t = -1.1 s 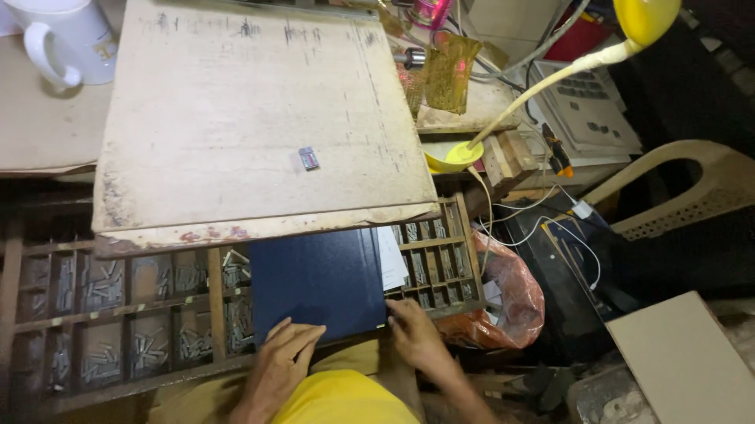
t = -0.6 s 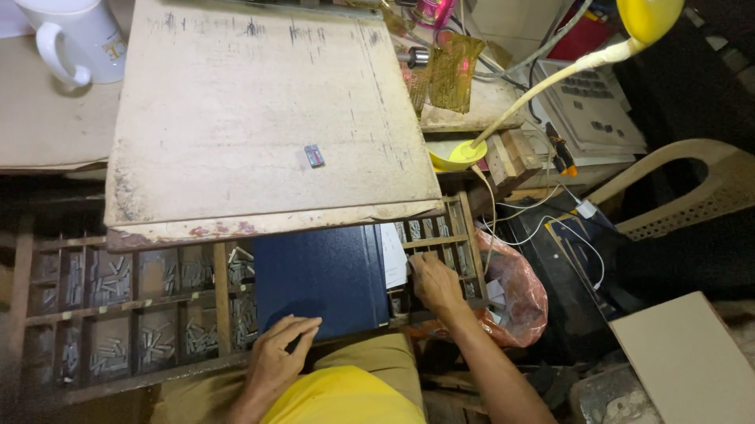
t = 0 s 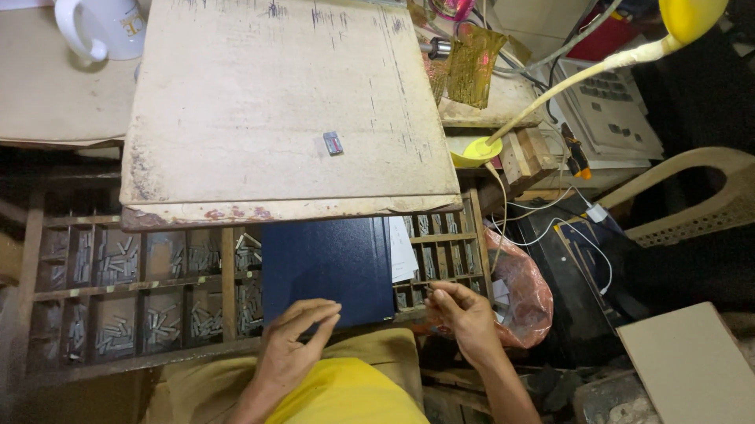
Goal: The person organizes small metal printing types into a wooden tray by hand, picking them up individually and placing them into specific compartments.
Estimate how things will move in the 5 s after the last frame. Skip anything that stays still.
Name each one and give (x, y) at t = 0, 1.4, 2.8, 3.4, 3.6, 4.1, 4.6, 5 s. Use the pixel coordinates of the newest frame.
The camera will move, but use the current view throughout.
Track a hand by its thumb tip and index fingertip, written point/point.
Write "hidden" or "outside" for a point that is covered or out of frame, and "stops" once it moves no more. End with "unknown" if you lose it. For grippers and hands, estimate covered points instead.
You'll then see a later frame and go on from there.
small metal type piece: (431, 290) (387, 325) hidden hidden hidden (368, 329) stops
left hand: (336, 321)/(341, 307) (388, 333)/(385, 306) (376, 344)/(385, 333) (377, 340)/(383, 333) (367, 336)/(374, 324) (372, 338)/(366, 311) (376, 342)/(370, 314) (375, 342)/(368, 317)
right hand: (438, 295)/(432, 287) (403, 331)/(387, 328) (429, 300)/(424, 303) (417, 273)/(425, 271) (427, 269)/(416, 266) (426, 269)/(422, 269) (419, 275)/(416, 263) (421, 264)/(423, 273)

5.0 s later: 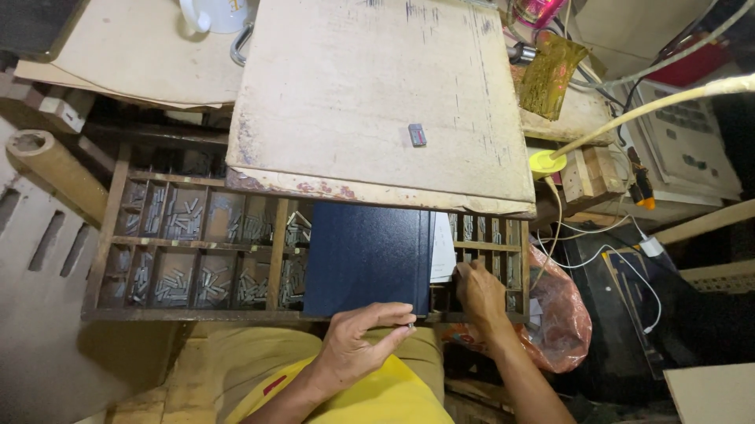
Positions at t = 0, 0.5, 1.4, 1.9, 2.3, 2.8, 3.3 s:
small metal type piece: (410, 325) (407, 324) (433, 324) (449, 323) (445, 327) (440, 330) (439, 333)
small metal type piece: hidden hidden (474, 303) (463, 328) (452, 330) (444, 331) (443, 333)
left hand: (414, 333)/(411, 308) (408, 331)/(406, 308) (414, 330)/(426, 319) (441, 329)/(452, 309) (442, 337)/(450, 315) stops
right hand: (459, 267)/(458, 276) (462, 267)/(458, 270) (473, 307)/(473, 306) (479, 332)/(469, 329) (464, 332)/(453, 333) (454, 338)/(438, 335) (451, 341)/(439, 339)

